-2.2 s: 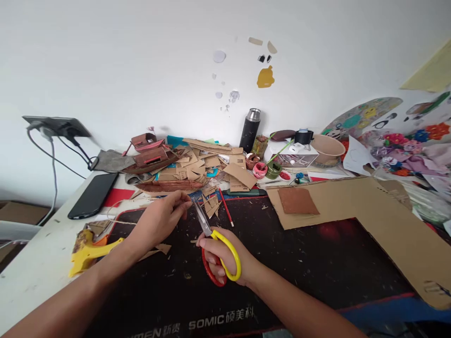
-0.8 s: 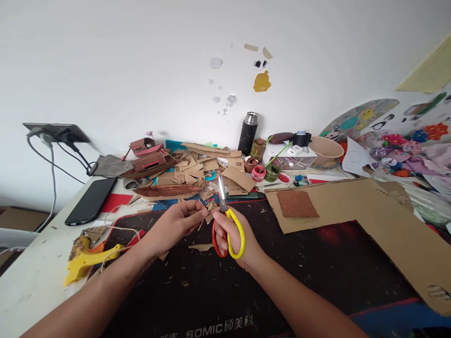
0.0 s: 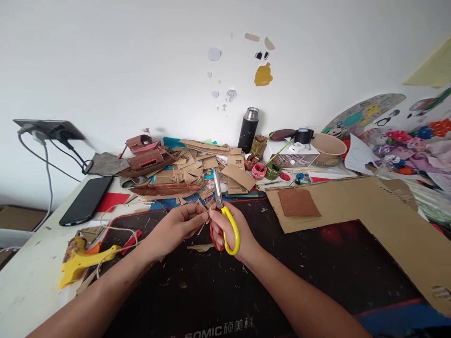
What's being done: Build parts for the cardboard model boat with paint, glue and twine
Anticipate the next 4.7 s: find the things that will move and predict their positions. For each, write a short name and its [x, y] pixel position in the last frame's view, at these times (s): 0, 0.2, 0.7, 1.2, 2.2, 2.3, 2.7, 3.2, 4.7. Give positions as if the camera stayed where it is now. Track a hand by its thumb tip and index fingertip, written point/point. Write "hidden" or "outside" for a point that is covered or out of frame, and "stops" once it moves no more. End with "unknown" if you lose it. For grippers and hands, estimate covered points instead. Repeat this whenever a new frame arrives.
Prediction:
short piece of twine: [205, 219] [206, 216] [205, 219] [206, 220] [208, 216] [207, 216] [208, 219] [206, 221] [211, 210]
left hand: [214, 212]/[205, 225] [207, 208]/[207, 216] [209, 210]/[210, 210] [211, 211]/[211, 208] [212, 212]/[210, 212] [212, 212]/[208, 212] [214, 214]/[209, 212] [213, 216]/[208, 212] [216, 214]/[213, 207]

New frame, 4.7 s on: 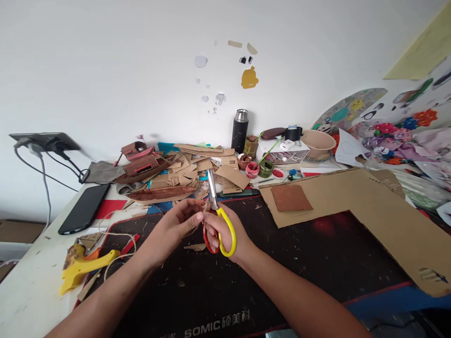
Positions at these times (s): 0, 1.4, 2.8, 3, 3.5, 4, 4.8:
scissors with red and yellow handles: [217, 218] [218, 220] [216, 223] [218, 219] [224, 213] stops
left hand: [208, 212]/[207, 206] [206, 210]/[200, 213] [208, 210]/[204, 213] [203, 205]/[207, 203] [208, 227]/[207, 218] [205, 221]/[203, 225] [206, 221]/[201, 224]
right hand: [200, 211]/[207, 216] [203, 212]/[205, 215] [201, 217]/[203, 221] [204, 212]/[208, 219] [210, 202]/[217, 215] stops

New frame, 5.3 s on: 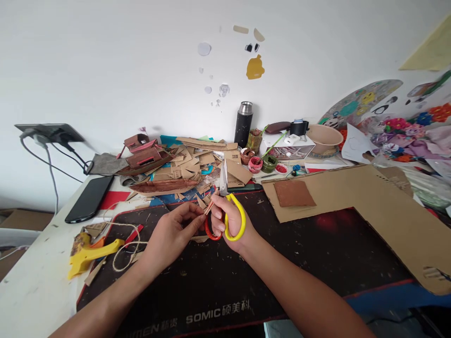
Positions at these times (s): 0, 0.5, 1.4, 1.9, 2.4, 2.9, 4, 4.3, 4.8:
scissors with red and yellow handles: [225, 207] [225, 206] [224, 206] [209, 213] [211, 209] [204, 233] [201, 238] stops
long piece of twine: [137, 232] [137, 232] [137, 231] [130, 256] [106, 225] [118, 265] [104, 225] [108, 226] [111, 225]
short piece of twine: [209, 207] [209, 207] [207, 207] [196, 220] [195, 213] hidden hidden hidden hidden
left hand: [208, 215]/[205, 218] [208, 215]/[206, 217] [205, 212]/[200, 216] [169, 195]/[165, 199] [171, 200]/[167, 204] [169, 192]/[166, 196] [174, 203]/[174, 207] stops
right hand: [212, 193]/[217, 208] [211, 194]/[218, 208] [211, 195]/[217, 207] [191, 208]/[198, 211] [195, 203]/[196, 204] [195, 225]/[185, 230] [180, 230]/[185, 240] [178, 233]/[188, 243] [175, 234]/[190, 243]

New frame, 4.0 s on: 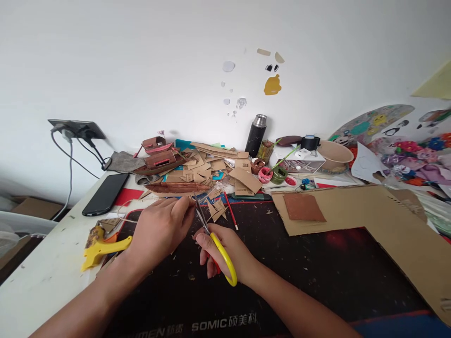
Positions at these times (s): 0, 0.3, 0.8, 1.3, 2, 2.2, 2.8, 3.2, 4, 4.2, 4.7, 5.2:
scissors with red and yellow handles: [214, 242] [213, 242] [211, 240] [211, 238] [210, 237] [210, 242] [226, 232] [226, 233] [226, 233] [229, 230] [231, 230] [232, 227]
long piece of twine: [128, 221] [131, 221] [132, 221] [132, 221] [134, 222] [134, 221] [142, 226] [147, 230] [150, 229] [149, 228] [148, 224] [150, 224]
left hand: [191, 205]/[189, 209] [192, 206]/[187, 214] [190, 207]/[186, 212] [189, 207]/[185, 210] [190, 208]/[188, 211] [189, 211]/[188, 214] [205, 220]/[203, 225] [213, 226]/[213, 223] [213, 226]/[213, 224] [209, 228]/[207, 233] [197, 204]/[196, 206] [197, 204]/[195, 206]
right hand: [196, 233]/[196, 243] [193, 235]/[200, 246] [190, 236]/[201, 246] [187, 236]/[201, 246] [189, 235]/[199, 248] [191, 239]/[198, 252] [209, 221]/[211, 228] [210, 220]/[212, 228] [211, 222]/[215, 230] [213, 219]/[217, 227] [215, 218]/[219, 226] [216, 216]/[220, 224]

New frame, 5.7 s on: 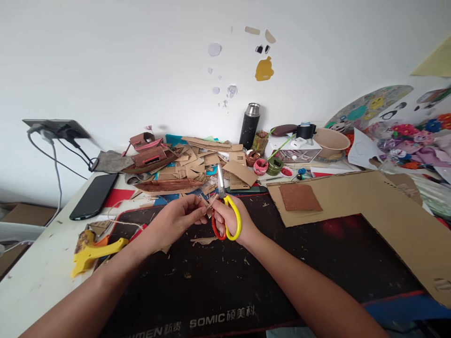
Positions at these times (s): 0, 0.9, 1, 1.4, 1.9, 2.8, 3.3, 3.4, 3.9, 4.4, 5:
scissors with red and yellow handles: [224, 207] [219, 193] [218, 193] [221, 195] [222, 197] [227, 195] stops
long piece of twine: [135, 225] [139, 223] [138, 222] [141, 221] [147, 221] [148, 220] [145, 222] stops
short piece of twine: [209, 205] [203, 187] [202, 186] [198, 184] [207, 189] [209, 189] [211, 193] [209, 194] [211, 193] stops
left hand: [212, 208]/[206, 214] [205, 192]/[199, 198] [205, 192]/[199, 198] [202, 188]/[198, 182] [210, 187]/[207, 189] [211, 187]/[207, 187] [216, 193]/[214, 196] [217, 195]/[215, 198] [218, 195]/[215, 200] [215, 192]/[214, 194] [217, 194]/[215, 198]
right hand: [207, 197]/[214, 206] [204, 181]/[208, 189] [203, 182]/[208, 189] [207, 185]/[210, 192] [207, 188]/[212, 194] [214, 185]/[215, 191] [212, 186]/[211, 190] [211, 188]/[211, 192] [213, 186]/[215, 193] stops

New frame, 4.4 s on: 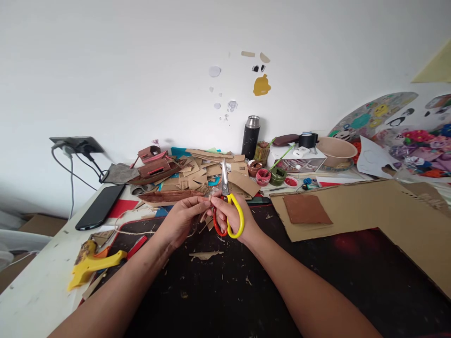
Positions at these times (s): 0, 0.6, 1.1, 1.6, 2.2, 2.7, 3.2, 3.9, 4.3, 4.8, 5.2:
scissors with red and yellow handles: [227, 205] [228, 205] [227, 206] [225, 207] [231, 202] [234, 199] [237, 197] stops
long piece of twine: [140, 233] [142, 233] [143, 233] [143, 233] [136, 235] [130, 235] [132, 235] [134, 234] [135, 234] stops
left hand: [214, 202]/[213, 204] [215, 204]/[214, 208] [215, 203]/[213, 209] [216, 206]/[212, 214] [218, 210]/[218, 208] [209, 202]/[211, 198] [215, 206]/[212, 208] [217, 205]/[210, 212] stops
right hand: [211, 196]/[213, 199] [211, 196]/[216, 201] [210, 196]/[215, 202] [208, 199]/[212, 205] [215, 191]/[219, 196] [220, 187]/[223, 193] stops

